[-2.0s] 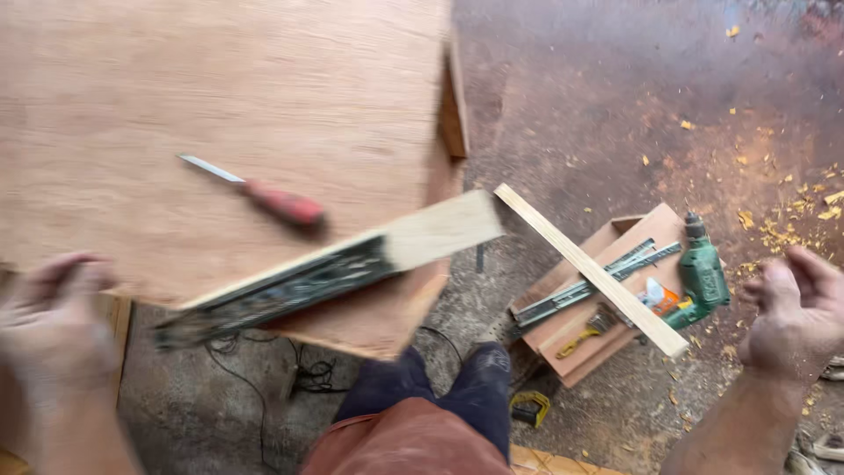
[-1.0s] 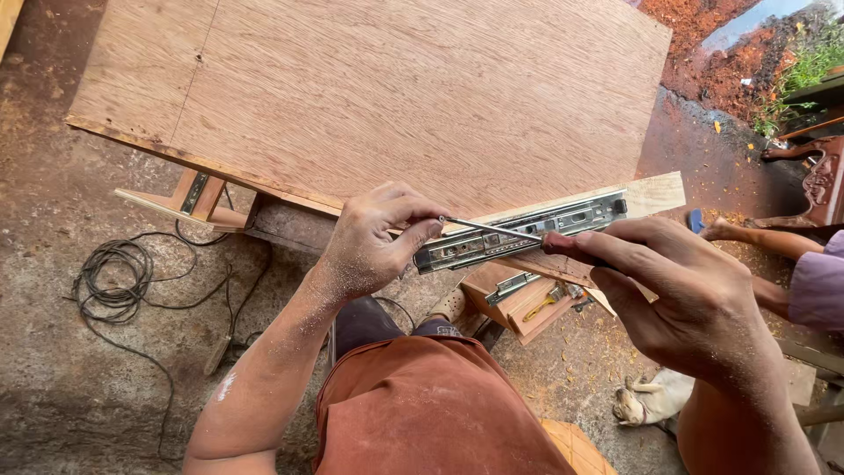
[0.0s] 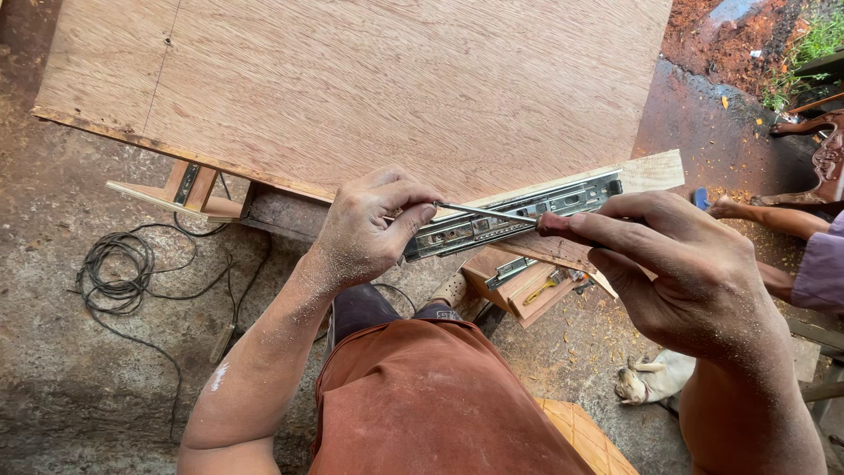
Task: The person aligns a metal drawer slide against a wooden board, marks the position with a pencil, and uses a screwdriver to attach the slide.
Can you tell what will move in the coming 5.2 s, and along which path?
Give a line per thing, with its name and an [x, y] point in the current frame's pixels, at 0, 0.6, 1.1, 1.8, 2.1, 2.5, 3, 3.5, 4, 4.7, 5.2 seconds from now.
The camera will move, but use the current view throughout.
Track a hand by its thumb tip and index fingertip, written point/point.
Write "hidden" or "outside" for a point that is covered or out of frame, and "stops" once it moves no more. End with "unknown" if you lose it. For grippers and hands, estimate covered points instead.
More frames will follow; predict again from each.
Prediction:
wooden strip with metal drawer slide: [543, 207] [550, 195] [541, 194] [539, 197] [477, 209] [499, 201] [506, 198] [507, 194] [510, 194] [504, 193] [498, 194]
red-handled screwdriver: [546, 223] [535, 234] [515, 233] [488, 226] [480, 223] [479, 232] [483, 230] [475, 226] [477, 228] [467, 229] [461, 224]
small metal screw: [434, 202] [454, 225] hidden hidden hidden hidden hidden hidden hidden hidden hidden
left hand: [430, 207]/[439, 201] [432, 240]/[456, 227] [442, 256]/[454, 227] [452, 252]/[446, 197] [457, 252]/[445, 199] [452, 247]/[443, 201] [453, 240]/[441, 201] stops
right hand: [584, 251]/[558, 217] [563, 254]/[528, 236] [538, 260]/[508, 231] [495, 269]/[450, 219] [453, 271]/[438, 190] [459, 273]/[458, 205] [469, 276]/[470, 206] [455, 270]/[491, 221] [479, 271]/[491, 212] [453, 272]/[445, 207] [435, 272]/[423, 187]

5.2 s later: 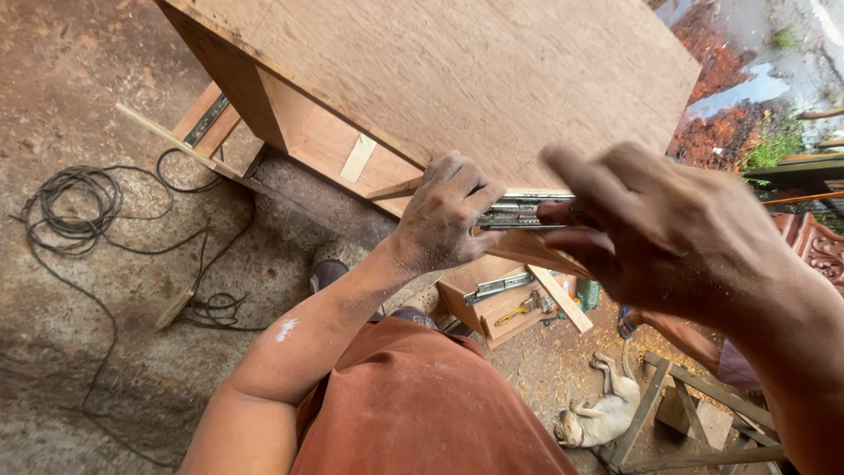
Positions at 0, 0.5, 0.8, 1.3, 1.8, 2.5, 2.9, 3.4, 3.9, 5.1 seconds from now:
wooden strip with metal drawer slide: [541, 206] [550, 203] [550, 203] [554, 203] [547, 205] [557, 203] [534, 210] [524, 212] [566, 201] [546, 274]
red-handled screwdriver: [551, 212] [551, 219] [550, 215] [554, 215] [545, 211] [552, 212] [547, 211] [552, 210] [552, 213] [662, 288]
left hand: [496, 235]/[501, 197] [498, 239]/[500, 199] [497, 241]/[500, 198] [500, 240]/[503, 198] [501, 243]/[504, 197] [502, 241]/[503, 200] [505, 246]/[508, 193] [501, 239]/[508, 198] [505, 245]/[505, 199] [477, 314]/[463, 294]
right hand: [550, 240]/[552, 168] [577, 250]/[603, 230] [584, 251]/[617, 229] [570, 237]/[584, 199] [549, 232]/[542, 171] [570, 233]/[576, 178] [558, 232]/[544, 191] [548, 232]/[543, 188] [563, 228]/[598, 219] [631, 288]/[630, 247]

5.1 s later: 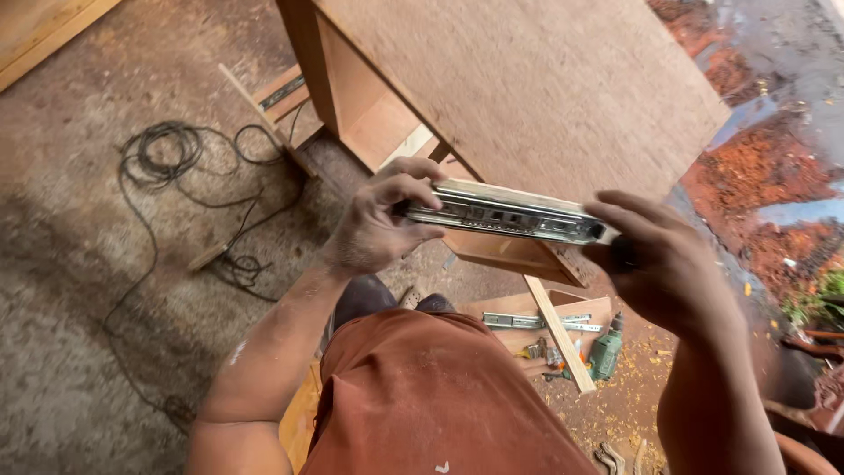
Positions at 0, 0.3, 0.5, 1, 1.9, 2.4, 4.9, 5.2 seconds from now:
wooden strip with metal drawer slide: [514, 214] [457, 269] [427, 260] [305, 222] [287, 190] [314, 200] [451, 268] [425, 265]
red-handled screwdriver: [620, 251] [573, 243] [542, 229] [380, 185] [344, 151] [355, 161] [452, 218] [427, 215]
left hand: [447, 237]/[437, 208] [382, 302]/[366, 255] [332, 289]/[316, 258] [223, 260]/[208, 247] [188, 237]/[196, 225] [227, 257]/[236, 248] [437, 350]/[443, 338] [420, 332]/[428, 311]
right hand: [592, 250]/[596, 208] [523, 265]/[523, 253] [486, 256]/[488, 248] [349, 217]/[327, 199] [304, 184]/[290, 173] [322, 195]/[308, 188] [426, 254]/[419, 250] [403, 247]/[394, 243]

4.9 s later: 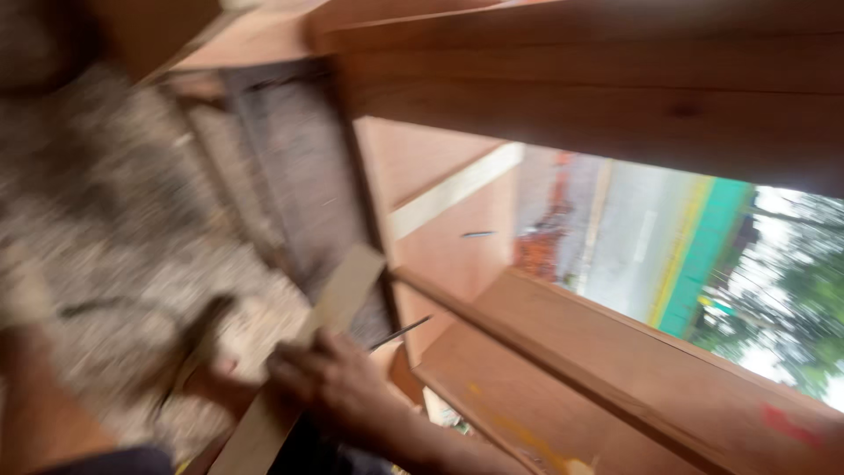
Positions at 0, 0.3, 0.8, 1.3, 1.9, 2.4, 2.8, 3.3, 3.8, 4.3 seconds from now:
wooden strip with metal drawer slide: [301, 363] [268, 397] [250, 401] [261, 399] [266, 404] [273, 389] [283, 386] [293, 391] [291, 383] [289, 384]
red-handled screwdriver: [372, 347] [345, 360] [378, 383] [392, 370] [395, 373] [385, 368] [391, 363] [389, 372] stops
left hand: outside/[215, 429] outside/[218, 431] outside/[201, 445] outside/[208, 447] outside/[212, 452] outside/[211, 433] outside/[204, 434] outside/[187, 448] outside/[179, 421] outside/[169, 425]
right hand: [290, 404]/[276, 386] [251, 399]/[231, 375] [343, 366]/[348, 326] [355, 364]/[369, 313] [352, 359]/[371, 311] [344, 357]/[373, 295] [369, 329]/[392, 295] [375, 330]/[392, 295] [370, 327]/[391, 288] [371, 329]/[387, 294]

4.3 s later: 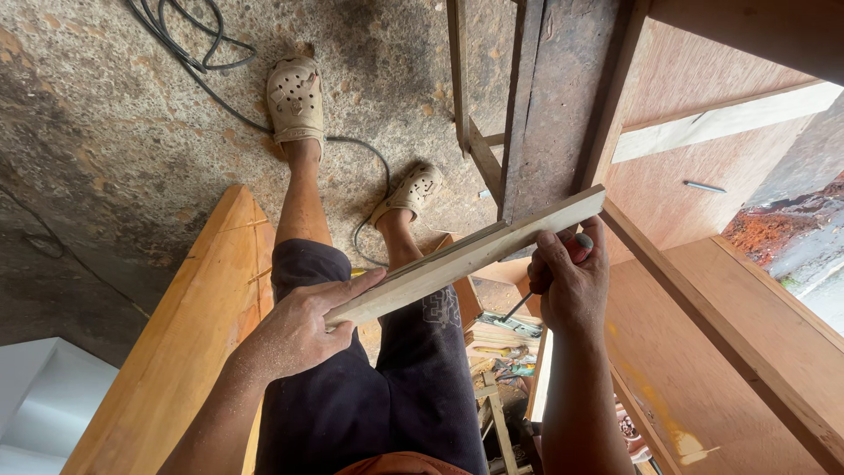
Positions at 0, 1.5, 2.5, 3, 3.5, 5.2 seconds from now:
wooden strip with metal drawer slide: [467, 260] [457, 240] [452, 256] [662, 399] outside outside
red-handled screwdriver: [549, 274] [511, 279] [519, 307] [658, 443] outside [458, 465]
left hand: [350, 324]/[381, 263] [329, 291]/[349, 237] [286, 304]/[320, 256] outside/[454, 436] outside outside
right hand: [545, 233]/[562, 209] [569, 234]/[555, 185] [577, 241]/[555, 209] [816, 438]/[753, 318] outside [460, 462]/[461, 449]

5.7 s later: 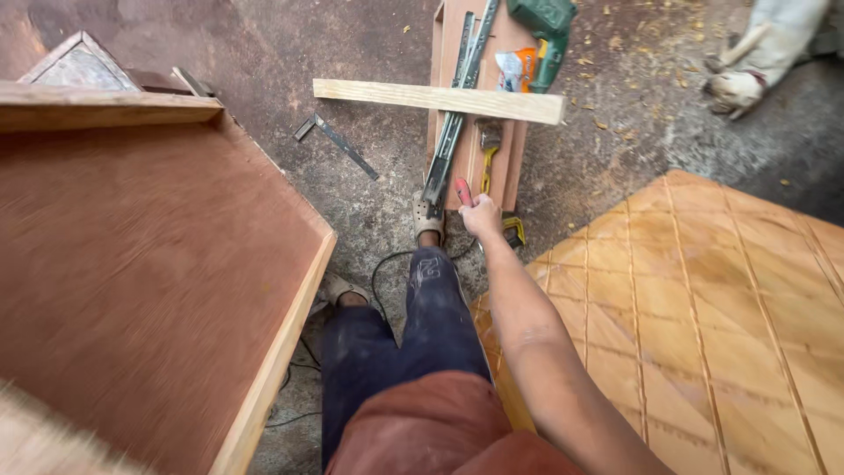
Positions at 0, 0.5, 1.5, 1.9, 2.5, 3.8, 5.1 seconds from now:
red-handled screwdriver: [466, 197] [461, 131] hidden hidden hidden hidden hidden
dark pencil: [171, 162] [171, 162] [171, 162] [171, 162] [224, 163] [139, 435] outside
right hand: [453, 196]/[468, 193] [466, 131]/[487, 120] [239, 251]/[238, 225] [186, 212]/[156, 193] [223, 213]/[220, 197] outside outside

